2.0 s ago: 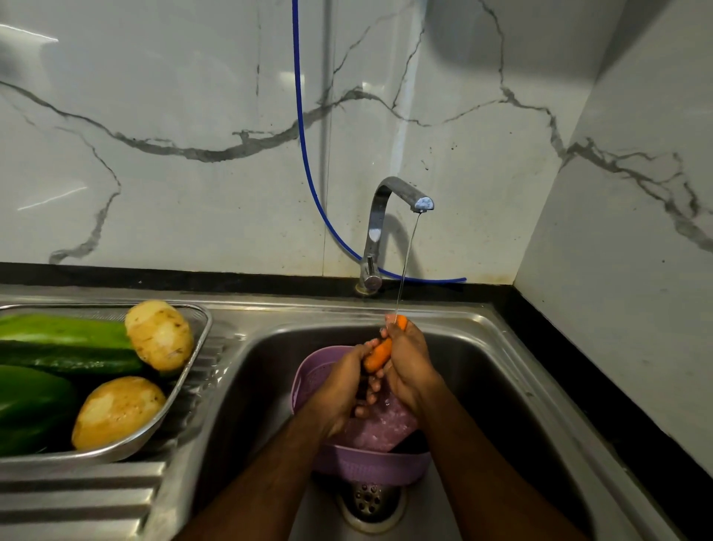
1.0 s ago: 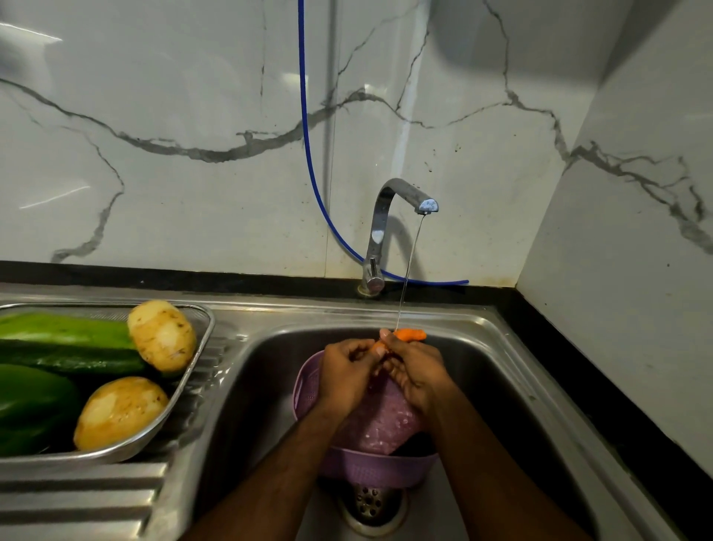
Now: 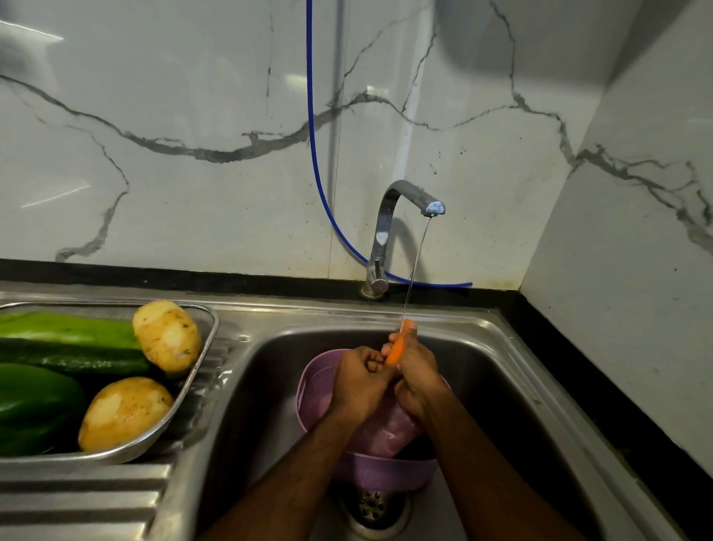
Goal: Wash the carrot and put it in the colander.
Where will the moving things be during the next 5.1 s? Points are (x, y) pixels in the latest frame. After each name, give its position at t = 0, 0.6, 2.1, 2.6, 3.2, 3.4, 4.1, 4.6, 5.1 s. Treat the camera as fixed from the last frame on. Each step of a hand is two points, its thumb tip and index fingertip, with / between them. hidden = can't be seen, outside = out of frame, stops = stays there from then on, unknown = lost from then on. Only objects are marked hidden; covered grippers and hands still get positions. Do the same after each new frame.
orange carrot: (399, 346) (392, 341) (394, 351) (395, 345) (393, 332) (396, 340) (394, 340) (387, 354) (384, 349)
left hand: (397, 366)/(391, 367) (375, 351)/(397, 368) (383, 348)/(397, 370) (389, 365)/(381, 347) (381, 357)/(383, 363) (387, 353)/(388, 360) (383, 350)/(394, 367) (381, 387)/(371, 370) (371, 357)/(392, 372)
right hand: (406, 324)/(385, 338) (399, 329)/(377, 340) (397, 335)/(387, 336) (378, 335)/(374, 347) (379, 347)/(378, 328) (398, 331)/(388, 330) (391, 332)/(374, 341) (396, 324)/(378, 337) (391, 328)/(378, 328)

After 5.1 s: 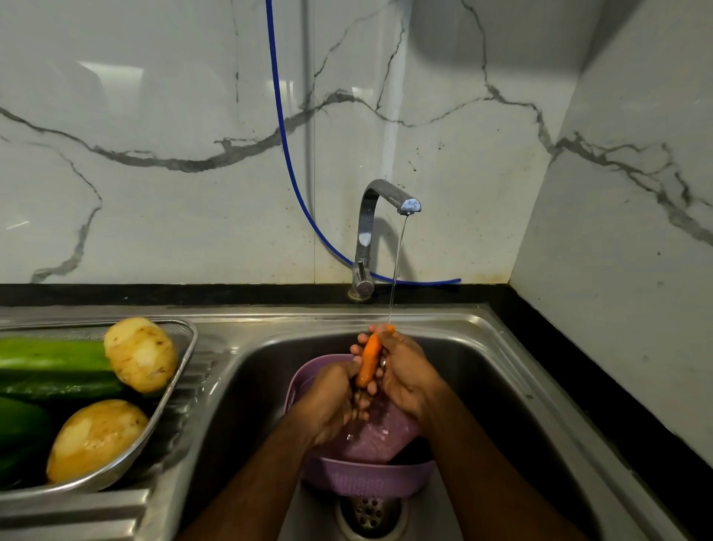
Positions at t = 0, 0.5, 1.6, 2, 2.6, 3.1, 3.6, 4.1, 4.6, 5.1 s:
orange carrot: (372, 352) (391, 340) (387, 335) (381, 339) (394, 342) (386, 347) (380, 341) (393, 340) (364, 357) (227, 320)
left hand: (359, 361)/(381, 375) (370, 364)/(382, 368) (362, 346)/(374, 360) (367, 351)/(377, 367) (371, 367)/(378, 376) (380, 362)/(376, 368) (355, 340)/(376, 372) (370, 370)/(377, 371) (340, 355)/(331, 363) (159, 297)/(142, 314)
right hand: (379, 330)/(366, 330) (395, 323)/(394, 318) (371, 339)/(364, 341) (387, 329)/(364, 341) (369, 366)/(374, 341) (396, 323)/(379, 331) (383, 326)/(363, 337) (382, 340)/(385, 339) (356, 352)/(355, 377) (207, 354)/(220, 317)

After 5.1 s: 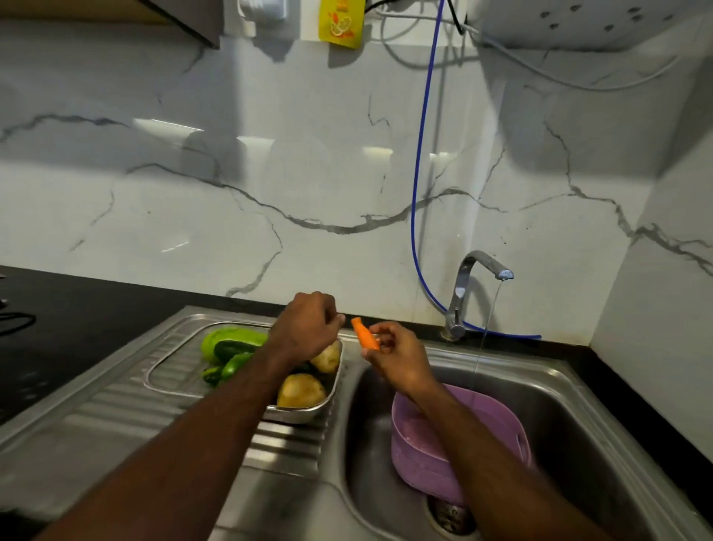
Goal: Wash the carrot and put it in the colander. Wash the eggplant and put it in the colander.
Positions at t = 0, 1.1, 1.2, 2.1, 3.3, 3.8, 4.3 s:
orange carrot: (367, 337) (268, 361) stops
left hand: (345, 315)/(334, 324) (358, 307)/(347, 316) (390, 317)/(380, 326) (443, 415)/(439, 422) (463, 398)/(458, 398) (469, 385)/(479, 397) (472, 389)/(485, 400)
right hand: (361, 356)/(368, 334) (373, 335)/(366, 339) (399, 344)/(392, 348) (462, 468)/(466, 460) (453, 385)/(448, 378) (472, 372)/(456, 380) (479, 365)/(458, 375)

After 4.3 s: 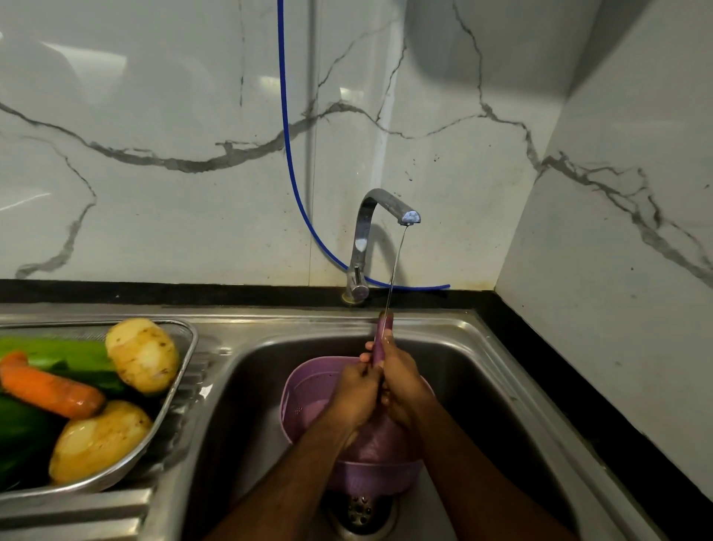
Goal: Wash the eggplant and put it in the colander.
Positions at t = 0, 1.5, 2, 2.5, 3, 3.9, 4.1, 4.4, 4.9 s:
slender purple eggplant: (381, 340) (372, 338) (375, 350) (379, 361) (376, 352) (372, 340) (377, 339) (363, 351) (378, 349)
left hand: (378, 363)/(393, 375) (364, 355)/(370, 359) (366, 357)/(379, 372) (367, 365)/(380, 375) (367, 379)/(357, 368) (352, 346)/(374, 365) (369, 355)/(381, 367) (365, 382)/(345, 366) (378, 372)/(366, 374)
right hand: (386, 332)/(363, 347) (372, 337)/(352, 348) (375, 335)/(357, 345) (372, 337)/(361, 347) (351, 356)/(357, 359) (355, 343)/(351, 355) (380, 333)/(357, 347) (360, 348)/(356, 345) (359, 354)/(359, 343)

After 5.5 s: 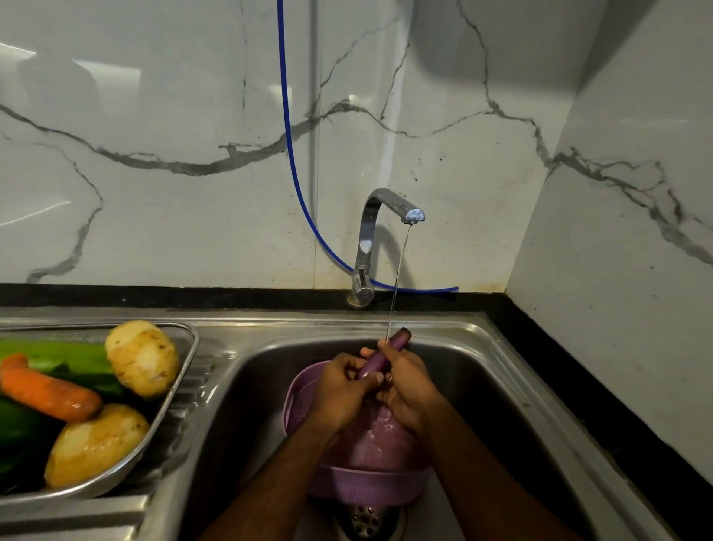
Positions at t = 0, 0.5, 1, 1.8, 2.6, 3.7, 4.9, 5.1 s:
slender purple eggplant: (383, 354) (377, 347) (378, 353) (389, 358) (400, 345) (384, 358) (388, 350) (393, 349)
left hand: (379, 380)/(369, 371) (357, 350)/(374, 376) (369, 373)/(368, 366) (368, 365)/(381, 370) (369, 360)/(373, 353) (378, 386)/(364, 375) (374, 364)/(387, 374) (376, 366)/(385, 350)
right hand: (379, 342)/(371, 344) (359, 358)/(357, 366) (385, 345)/(373, 345) (385, 337)/(375, 346) (389, 338)/(387, 341) (390, 335)/(378, 340) (393, 335)/(380, 340) (374, 345)/(375, 346)

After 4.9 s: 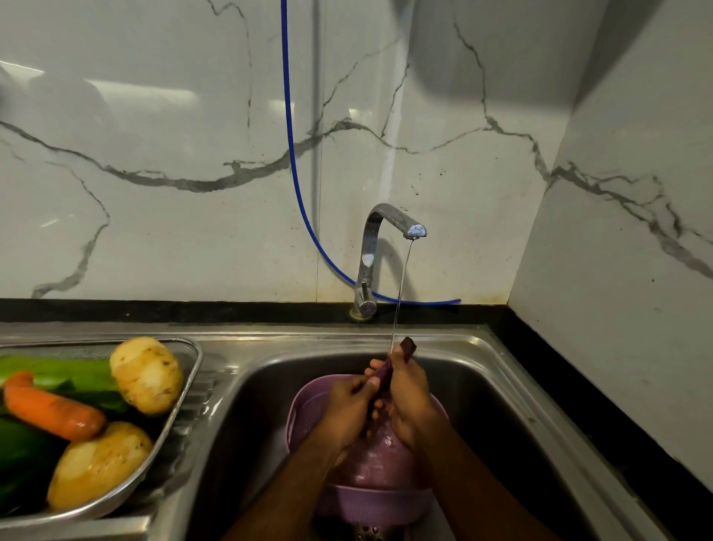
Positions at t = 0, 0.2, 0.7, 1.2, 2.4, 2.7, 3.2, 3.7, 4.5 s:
slender purple eggplant: (391, 364) (396, 363) (396, 360) (398, 354) (395, 359) (384, 365) (376, 371) (403, 360) (385, 356)
left hand: (377, 379)/(390, 389) (380, 381)/(388, 364) (369, 370)/(393, 389) (369, 364)/(386, 371) (374, 376)/(369, 378) (382, 382)/(376, 367) (356, 366)/(377, 393) (378, 382)/(386, 373) (365, 361)/(375, 396)
right hand: (396, 349)/(383, 354) (377, 359)/(378, 360) (392, 347)/(375, 359) (366, 362)/(359, 364) (381, 357)/(381, 358) (381, 347)/(373, 354) (392, 345)/(377, 349) (413, 338)/(407, 342) (391, 337)/(372, 354)

